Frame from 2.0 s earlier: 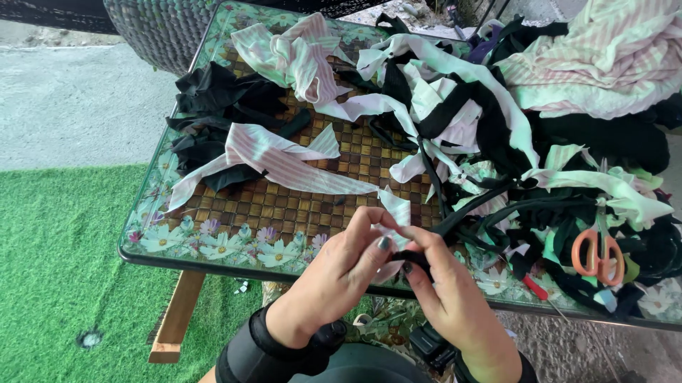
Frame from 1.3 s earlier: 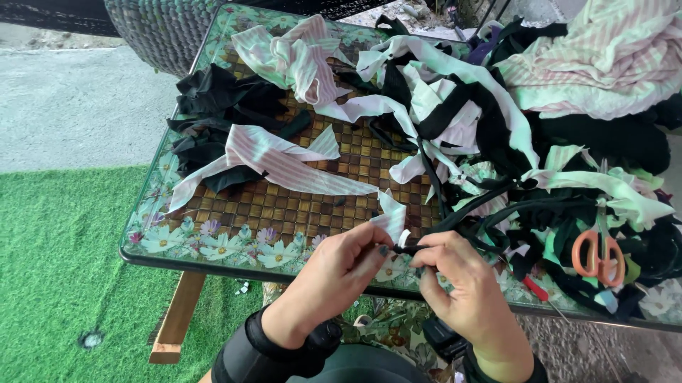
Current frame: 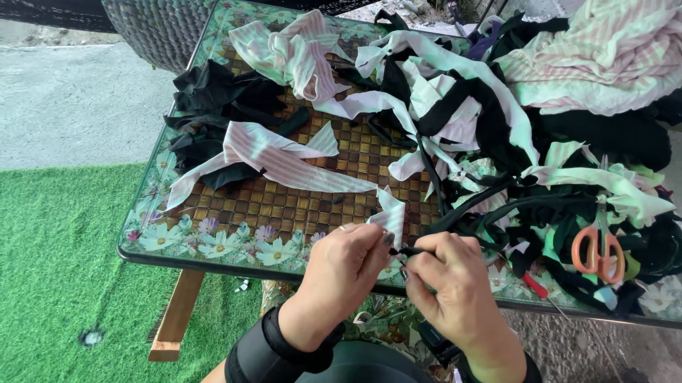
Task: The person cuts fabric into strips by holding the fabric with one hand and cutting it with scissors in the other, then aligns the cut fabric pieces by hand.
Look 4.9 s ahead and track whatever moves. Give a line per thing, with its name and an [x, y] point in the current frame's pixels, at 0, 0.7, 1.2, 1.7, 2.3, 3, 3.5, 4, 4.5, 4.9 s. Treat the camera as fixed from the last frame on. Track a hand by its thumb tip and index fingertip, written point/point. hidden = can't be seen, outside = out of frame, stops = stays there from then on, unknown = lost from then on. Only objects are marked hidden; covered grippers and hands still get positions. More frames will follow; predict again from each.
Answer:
orange-handled scissors: [599, 239] [599, 239] [599, 239] [599, 239] [599, 239] [599, 239] [599, 239] [599, 239] [599, 246] [617, 300]
pink striped fabric strip: [389, 217] [387, 221] [383, 226] [384, 226] [384, 225] [380, 232] [382, 230] [375, 244] [375, 236] [393, 220]
black fabric strip: [448, 221] [442, 228] [438, 225] [439, 226] [453, 217] [438, 226] [441, 227] [423, 234] stops
left hand: [391, 243]/[376, 252] [410, 258]/[406, 266] [412, 272]/[408, 277] [406, 276]/[415, 266] [398, 274]/[404, 262] [414, 282]/[406, 290] [417, 282]/[410, 282] [353, 212]/[357, 214] [355, 214]/[357, 212] [355, 218]/[354, 224]
right hand: [405, 273]/[413, 267] [423, 265]/[429, 254] [445, 237]/[451, 228] [443, 239]/[447, 228] [436, 240]/[438, 229] [447, 236]/[450, 226] [454, 235]/[455, 226] [591, 256]/[598, 246] [588, 262]/[610, 265] [616, 344]/[629, 333]

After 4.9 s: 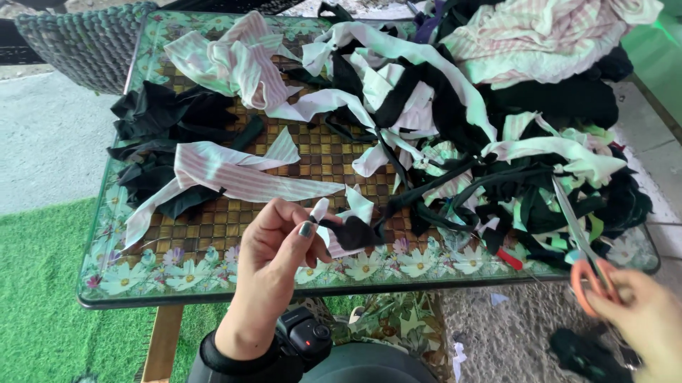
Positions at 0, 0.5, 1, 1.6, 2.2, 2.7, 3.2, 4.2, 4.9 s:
orange-handled scissors: [585, 255] [488, 281] [399, 281] [402, 281] [405, 274] [401, 274] [407, 274] [397, 283] [448, 254]
black fabric strip: [375, 227] [381, 221] [394, 203] [394, 205] [380, 227] [385, 225] [381, 225] [385, 219] [380, 229]
left hand: [307, 226]/[307, 232] [339, 230]/[335, 229] [362, 243]/[356, 243] [360, 242]/[356, 240] [343, 244]/[333, 257] [349, 244]/[354, 244] [353, 247]/[354, 242] [359, 258]/[358, 250] [318, 237]/[320, 230]
right hand: [590, 297]/[601, 284] [495, 307]/[481, 288] [414, 337]/[401, 300] [410, 320]/[410, 309] [408, 318]/[405, 299] [406, 312]/[399, 276] [411, 311]/[406, 280] [402, 308]/[396, 291] [455, 282]/[442, 270]

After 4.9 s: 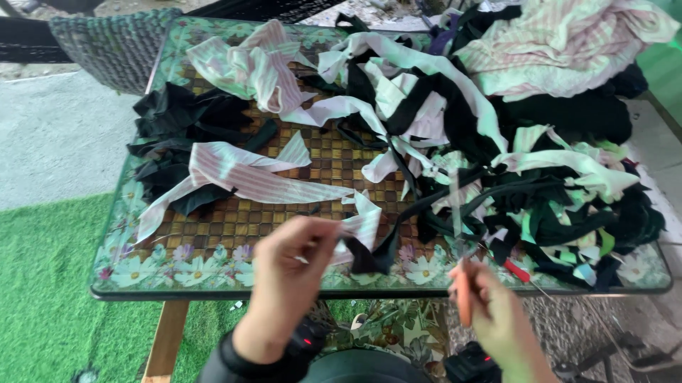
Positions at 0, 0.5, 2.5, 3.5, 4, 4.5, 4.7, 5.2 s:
orange-handled scissors: [461, 261] [643, 244] [592, 218] stops
pink striped fabric strip: [360, 226] [183, 253] [452, 218] [440, 253] [445, 250] [443, 250] [445, 252] [424, 284]
black fabric strip: [394, 232] [215, 177] [465, 269] hidden hidden hidden hidden hidden
long folded pink striped strip: [233, 172] [233, 172] [233, 172] [261, 188] [241, 233] stops
black fabric strip: [260, 135] [260, 135] [260, 135] [260, 135] [269, 127] [197, 65] [137, 14] [238, 179]
pale knotted fabric strip: [563, 160] [562, 176] [504, 169] stops
left hand: [336, 235]/[338, 228] [50, 194]/[91, 199] [307, 259]/[299, 247] [262, 190]/[254, 186] [270, 154]/[267, 145] unknown
right hand: [466, 290]/[454, 277] [630, 251]/[617, 273] [603, 184]/[607, 183] [419, 270]/[414, 256] [433, 273]/[430, 258] [433, 270]/[435, 261] [436, 271]/[438, 262] [433, 255]/[428, 252]

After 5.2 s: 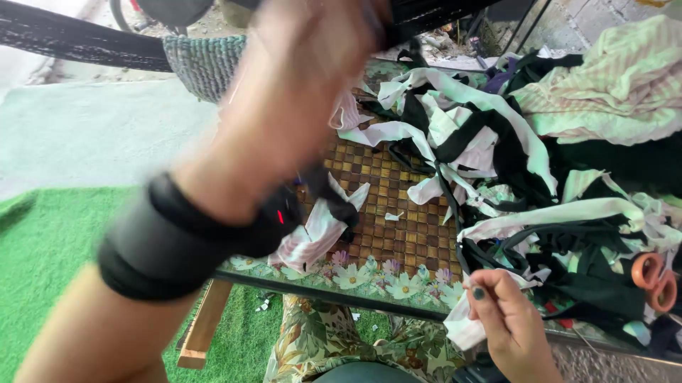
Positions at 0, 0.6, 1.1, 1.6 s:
pink striped fabric strip: [465, 319] [456, 299] stops
black fabric strip: [325, 191] [366, 234] [369, 230] [367, 242]
left hand: [360, 91]/[359, 90] [438, 263]/[438, 259] [431, 275]/[437, 268] [449, 286]/[454, 267]
right hand: [477, 291]/[471, 288] [467, 267]/[449, 257] [456, 277]/[454, 277] [465, 276]/[468, 266]

